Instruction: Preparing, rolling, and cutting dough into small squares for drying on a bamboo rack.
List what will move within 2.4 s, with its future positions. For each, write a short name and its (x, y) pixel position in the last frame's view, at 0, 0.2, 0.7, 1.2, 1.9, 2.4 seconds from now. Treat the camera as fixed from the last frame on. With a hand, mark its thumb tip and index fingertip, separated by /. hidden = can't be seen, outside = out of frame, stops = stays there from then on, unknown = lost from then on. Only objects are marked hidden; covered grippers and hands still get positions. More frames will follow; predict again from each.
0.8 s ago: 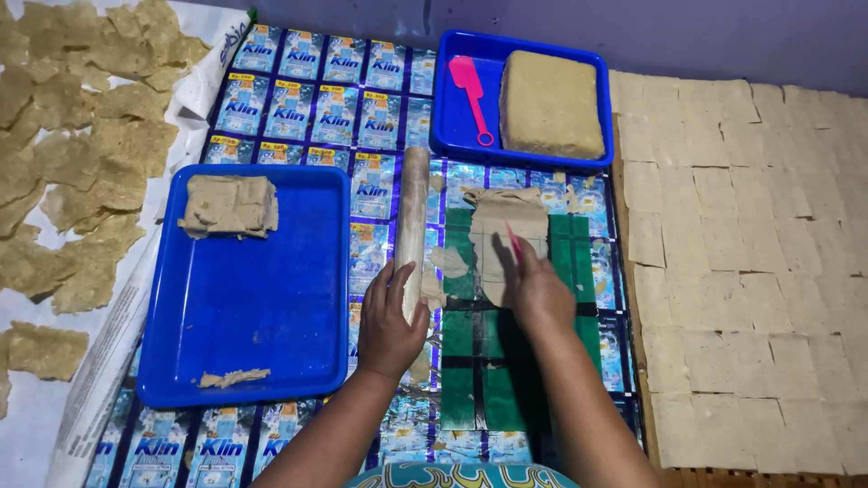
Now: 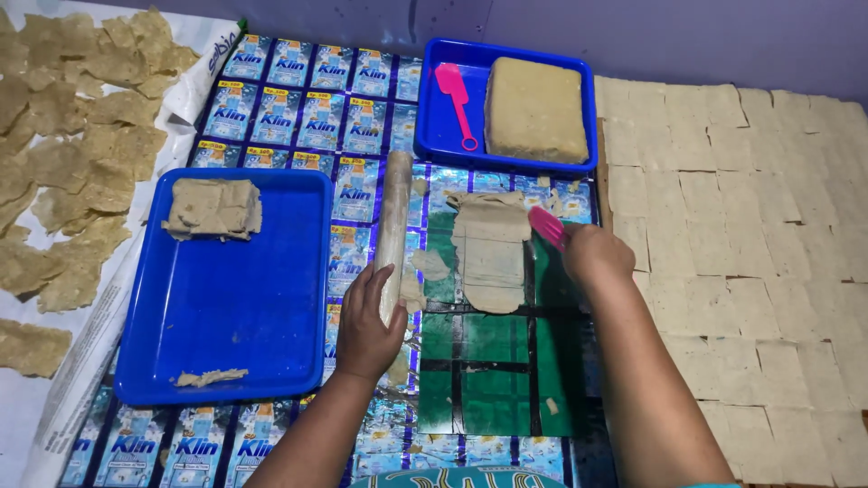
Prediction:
pink plastic spatula: (549, 229) (553, 262) (504, 313) (527, 290) (542, 269) (499, 259)
rounded dough trimming: (494, 298) (494, 298) (485, 294) (463, 300) hidden hidden
thin cut dough square: (494, 262) (494, 262) (494, 262) (494, 262) (494, 262) (473, 248)
left hand: (401, 305)/(392, 269) (400, 305)/(391, 269) (400, 306)/(390, 272) (403, 312)/(390, 279) (471, 275)/(481, 250) (453, 226)/(479, 242)
right hand: (575, 246)/(559, 239) (550, 281)/(555, 293) (508, 339)/(507, 335) (529, 328)/(534, 325) (540, 293)/(542, 292) (500, 291)/(506, 288)

